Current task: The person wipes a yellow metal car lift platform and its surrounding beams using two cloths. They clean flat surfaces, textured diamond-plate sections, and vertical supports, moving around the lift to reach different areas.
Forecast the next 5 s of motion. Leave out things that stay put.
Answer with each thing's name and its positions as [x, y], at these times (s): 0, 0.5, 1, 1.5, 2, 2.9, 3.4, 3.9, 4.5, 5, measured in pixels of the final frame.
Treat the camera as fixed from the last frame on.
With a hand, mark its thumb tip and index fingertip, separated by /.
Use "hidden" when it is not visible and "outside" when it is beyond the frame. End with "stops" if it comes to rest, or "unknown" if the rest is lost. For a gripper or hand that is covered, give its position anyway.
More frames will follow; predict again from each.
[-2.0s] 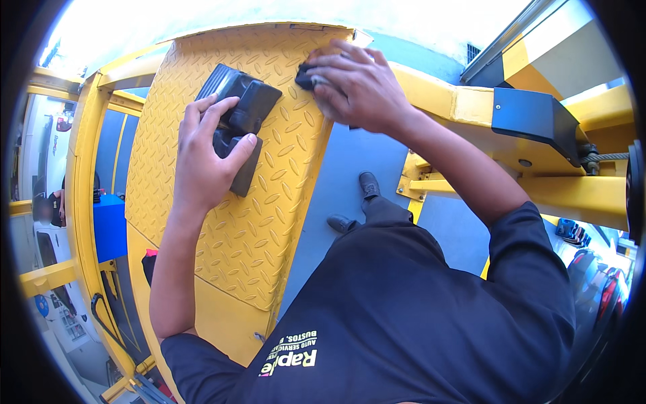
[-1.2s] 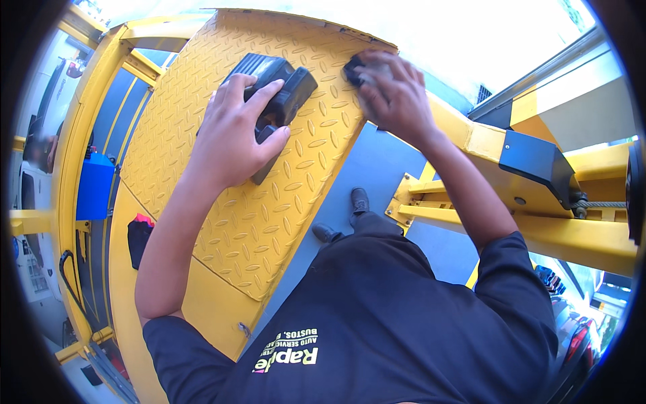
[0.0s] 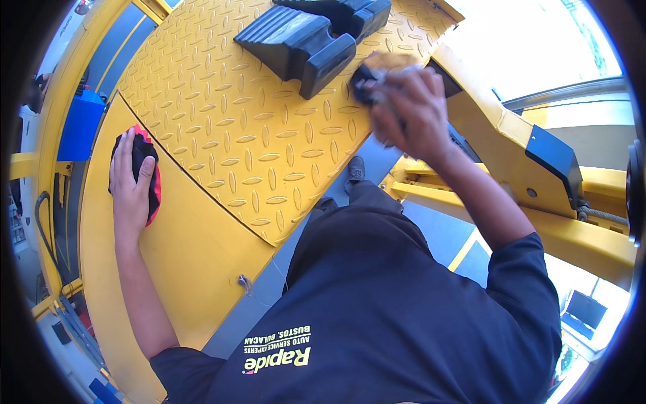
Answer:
red and black cloth: [138, 175] [135, 164] [186, 181] [173, 152] [187, 92] outside outside outside outside [460, 67]
brown, orange and black rag: [378, 79] [265, 179] [422, 33] [408, 32] [417, 41] [452, 67] [451, 73] [504, 69] [513, 125] [561, 190]
left hand: [148, 155]/[130, 130] [141, 151]/[126, 129] [215, 174]/[185, 134] [201, 129]/[182, 100] [207, 88]/[197, 57] outside outside outside outside [461, 54]/[450, 38]
right hand: [379, 108]/[376, 86] [254, 246]/[229, 211] [412, 49]/[412, 28] [410, 43]/[409, 24] [414, 50]/[412, 28] [461, 67]/[458, 61] [418, 69]/[436, 40] [492, 75]/[502, 56] [495, 129]/[498, 121] [556, 189]/[559, 169]

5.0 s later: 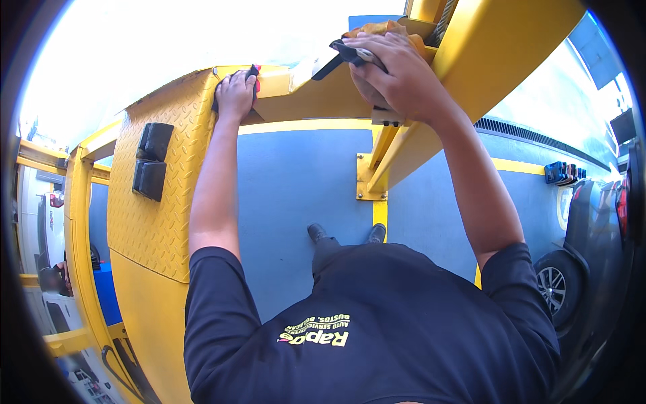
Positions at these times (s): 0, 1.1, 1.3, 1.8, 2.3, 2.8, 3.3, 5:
red and black cloth: [240, 87] [282, 80] [278, 77] [281, 83] [278, 79] [277, 78] [281, 81] [280, 72]
brown, orange and black rag: [378, 56] [396, 84] [367, 78] [386, 72] [379, 64] [373, 80] [394, 82] [347, 116]
left hand: [251, 71]/[244, 66] [296, 74]/[292, 60] [291, 71]/[287, 60] [298, 73]/[296, 64] [293, 71]/[290, 65] [292, 70]/[288, 64] [300, 74]/[298, 67] [278, 55]/[284, 62]
right hand: [360, 64]/[354, 46] [387, 77]/[407, 71] [330, 88]/[347, 82] [364, 71]/[376, 68] [379, 54]/[390, 51] [368, 74]/[378, 70] [393, 77]/[414, 75] [335, 119]/[337, 113]

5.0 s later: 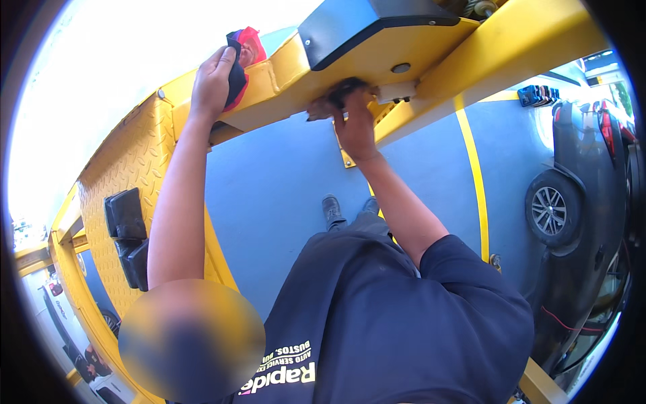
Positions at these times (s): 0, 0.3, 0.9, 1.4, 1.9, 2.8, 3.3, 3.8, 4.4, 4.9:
red and black cloth: [239, 66] [242, 62] [241, 59] [242, 63] [252, 60] [250, 61] [244, 65] [242, 67] [244, 65] [245, 63]
brown, orange and black rag: [341, 98] [405, 68] [356, 85] [400, 77] [343, 169] [349, 135] [339, 92] [340, 76] [335, 150] [347, 179]
left hand: [231, 45]/[240, 51] [236, 44]/[241, 51] [237, 44]/[238, 49] [241, 47]/[241, 52] [248, 43]/[247, 44] [247, 44]/[245, 46] [242, 47]/[243, 49] [240, 50]/[241, 50] [242, 49]/[240, 51] [247, 50]/[245, 53]
right hand: [326, 104]/[328, 97] [402, 63]/[414, 61] [339, 109]/[340, 98] [385, 98]/[400, 93] [349, 148]/[352, 146] [352, 121]/[355, 119] [366, 87]/[364, 76] [378, 68]/[382, 58] [353, 137]/[347, 130] [380, 143]/[345, 144]

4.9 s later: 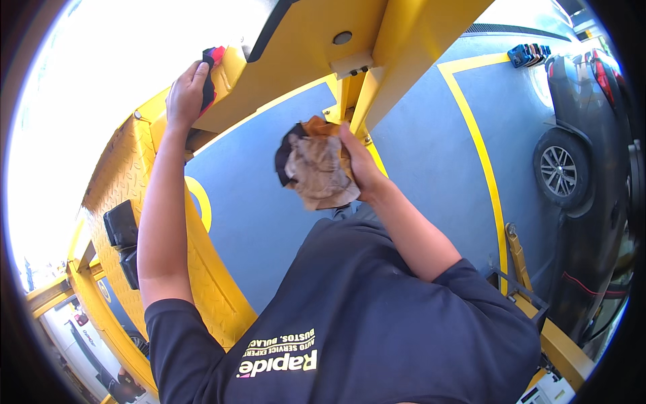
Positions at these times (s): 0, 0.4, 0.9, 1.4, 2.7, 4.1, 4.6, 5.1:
red and black cloth: [209, 77] [212, 76] [211, 78] [211, 79] [212, 82] [288, 45] [312, 30] [301, 52]
brown, orange and black rag: [318, 165] [354, 148] [342, 59] [322, 73] [310, 43] [342, 153] [325, 160] [332, 164]
left hand: [206, 65]/[209, 67] [206, 63]/[205, 64] [207, 65]/[207, 66] [209, 65]/[209, 63] [206, 69]/[206, 67] [272, 65]/[303, 44] [306, 51]/[322, 33] [285, 66]/[307, 57]
right hand: [343, 122]/[312, 131] [378, 125]/[348, 121] [340, 62]/[360, 49] [333, 64]/[338, 56] [299, 69]/[311, 35] [349, 165]/[344, 149] [335, 175]/[326, 158] [345, 178]/[336, 163]

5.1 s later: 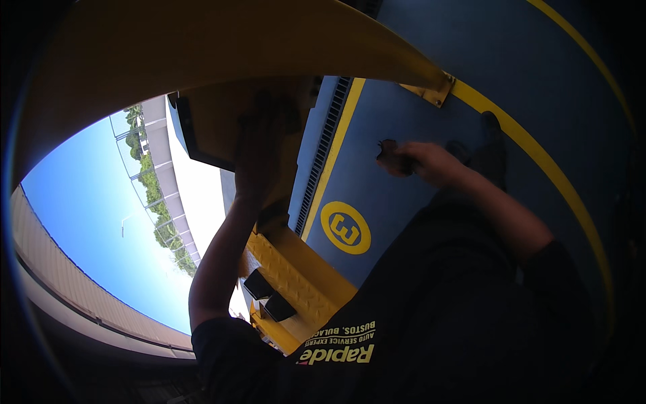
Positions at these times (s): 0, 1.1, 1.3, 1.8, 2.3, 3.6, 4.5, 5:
red and black cloth: [273, 113] [310, 125] [300, 164] [352, 151] [305, 128] [324, 62] [174, 59] [224, 75]
brown, orange and black rag: [394, 159] [426, 150] [438, 150] [453, 135] [452, 123] [481, 130] [479, 136] [497, 73]
left hand: [274, 133]/[280, 111] [321, 129]/[322, 116] [310, 158]/[310, 149] [341, 160]/[338, 154] [297, 132]/[293, 142] [344, 52]/[318, 61] [197, 41]/[169, 49] [242, 60]/[197, 69]
right hand: [415, 163]/[396, 155] [437, 150]/[426, 146] [450, 151]/[439, 145] [459, 136]/[445, 127] [464, 124]/[445, 116] [493, 130]/[475, 119] [491, 139]/[477, 127] [504, 80]/[493, 69]

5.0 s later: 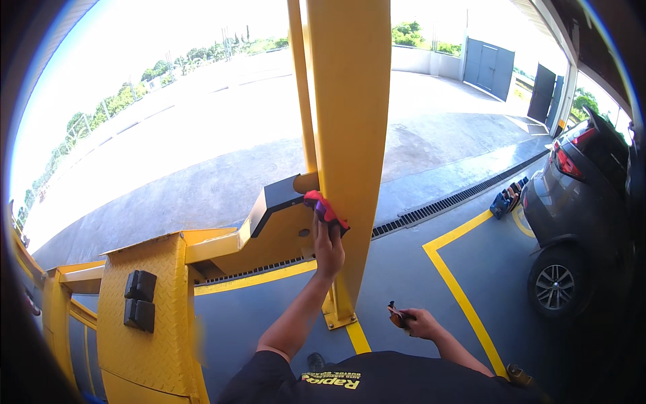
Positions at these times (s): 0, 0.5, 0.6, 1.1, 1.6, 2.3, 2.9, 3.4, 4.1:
red and black cloth: [326, 212] outside outside [347, 178] outside [343, 16] [357, 249] [334, 20] [354, 134]
brown, orange and black rag: [399, 317] [382, 309] [382, 305] [391, 317] [407, 316] [421, 312] [432, 336] [434, 305] [451, 263]
left hand: [336, 218]/[325, 196] outside outside [355, 193]/[373, 170] outside [342, 56]/[364, 40] [354, 264]/[359, 252] [333, 60]/[347, 43] [357, 129]/[337, 119]
right hand: [401, 321]/[398, 315] [380, 313]/[379, 309] [376, 308]/[376, 304] [393, 315]/[390, 313] [410, 319]/[403, 310] [426, 314]/[420, 307] [437, 337]/[432, 329] [442, 309]/[434, 300] [454, 258]/[446, 258]

